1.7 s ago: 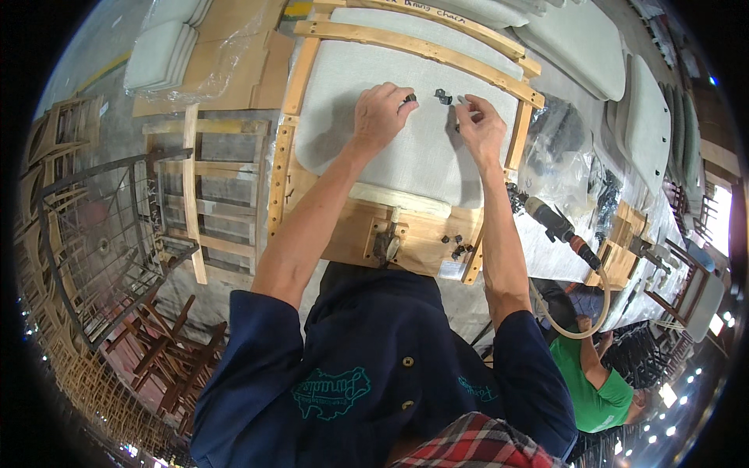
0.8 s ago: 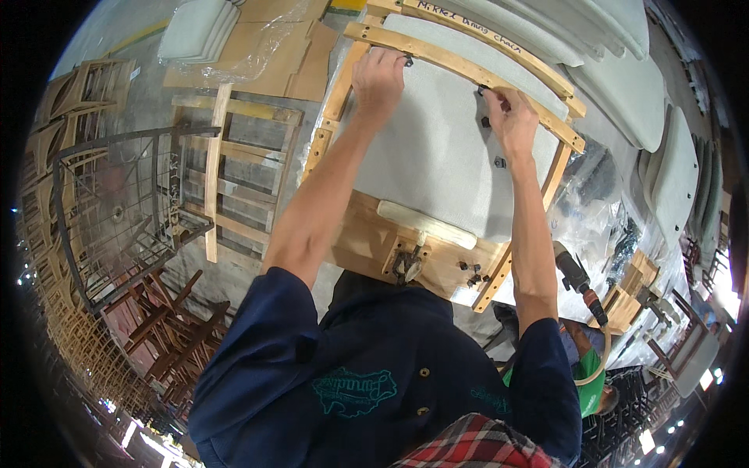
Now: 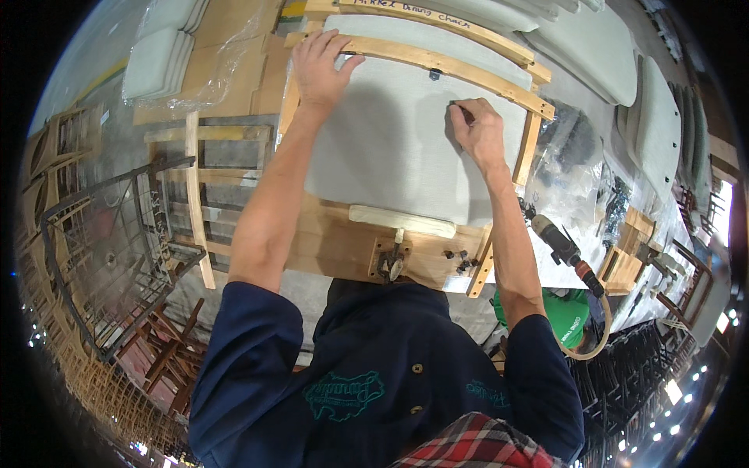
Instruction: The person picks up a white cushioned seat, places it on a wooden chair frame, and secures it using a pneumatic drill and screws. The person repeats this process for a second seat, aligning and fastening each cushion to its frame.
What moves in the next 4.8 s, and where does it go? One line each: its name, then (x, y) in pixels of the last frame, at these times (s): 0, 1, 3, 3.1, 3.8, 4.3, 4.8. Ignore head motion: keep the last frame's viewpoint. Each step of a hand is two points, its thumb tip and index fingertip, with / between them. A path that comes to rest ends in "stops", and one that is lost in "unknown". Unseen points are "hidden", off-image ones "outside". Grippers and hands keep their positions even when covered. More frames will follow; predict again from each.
small black metal bracket: (454, 105) (503, 99) stops
left hand: (361, 56)/(348, 39) (358, 60)/(341, 35) (396, 259)/(398, 236) (396, 259)/(398, 237) (385, 252)/(388, 232) (388, 239)/(391, 220) (414, 183)/(433, 192)
right hand: (455, 111)/(458, 104) (502, 102)/(506, 104) (498, 235)/(501, 226) (497, 235)/(500, 227) (496, 231)/(501, 227) (511, 242)/(513, 239) (415, 229)/(421, 223)

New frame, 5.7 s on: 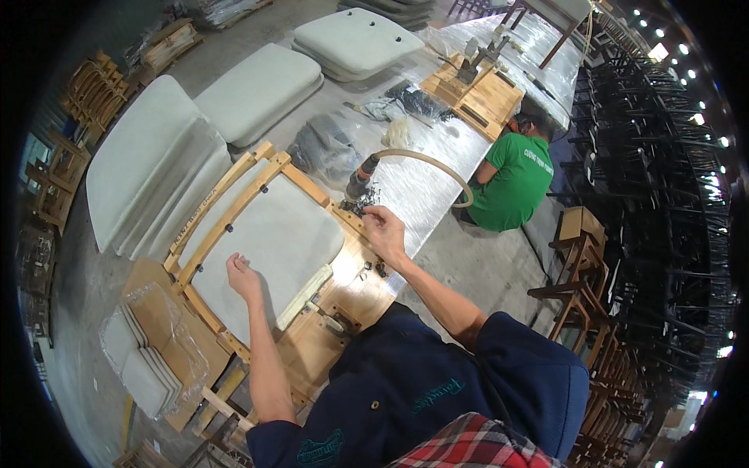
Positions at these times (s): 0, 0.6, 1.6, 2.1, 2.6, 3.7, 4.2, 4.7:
pneumatic drill with hose: (363, 175) (363, 175) (378, 161) (355, 221) (355, 255) (315, 223) (281, 207) (274, 189)
black screw: hidden hidden hidden hidden (278, 284) (278, 266) (260, 246) (232, 241)
left hand: (236, 261)/(237, 255) (241, 267)/(236, 259) (223, 266)/(221, 265) (271, 284)/(272, 280) (269, 289)/(271, 283) (271, 271)/(270, 263) (251, 251)/(256, 242) (231, 249)/(222, 247)
right hand: (365, 217)/(364, 211) (363, 204)/(378, 181) (355, 169)/(360, 155) (329, 224)/(322, 204) (313, 262)/(314, 243) (292, 232)/(286, 221) (268, 210)/(260, 197) (258, 194)/(253, 181)

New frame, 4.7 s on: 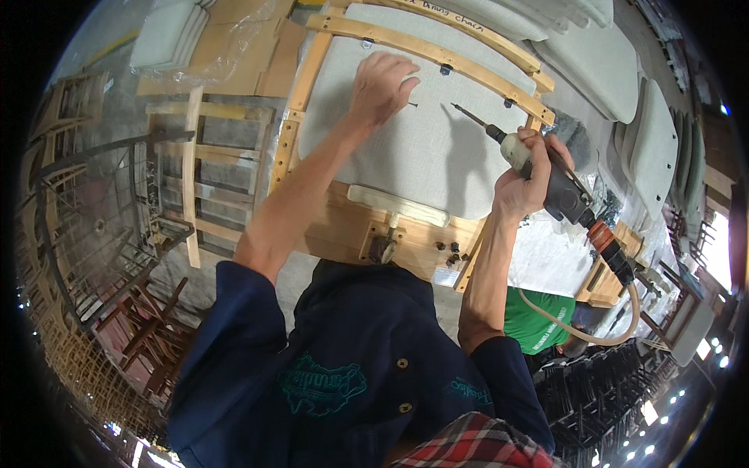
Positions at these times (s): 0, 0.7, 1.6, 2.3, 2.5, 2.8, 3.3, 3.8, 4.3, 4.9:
pneumatic drill with hose: (558, 187) (549, 114) (533, 54) (558, 67) (552, 68) (550, 69) (544, 67) (532, 67) (527, 63) (521, 61)
black screw: (455, 105) (446, 68) (442, 66) (440, 65) (440, 69) (441, 70) (443, 69) hidden hidden hidden
left hand: (420, 82)/(415, 65) (444, 74)/(446, 53) (442, 73)/(449, 55) (445, 72)/(449, 59) (445, 72)/(449, 60) (444, 71)/(449, 59) (444, 72)/(448, 59) (445, 74)/(452, 60) (445, 73)/(447, 60) (445, 73)/(445, 59)
right hand: (539, 146)/(553, 136) (516, 78)/(533, 73) (484, 37)/(484, 31) (511, 52)/(503, 37) (502, 50)/(506, 36) (500, 51)/(507, 39) (502, 56)/(493, 45) (481, 57)/(469, 54) (476, 50)/(472, 51) (474, 43)/(477, 44)

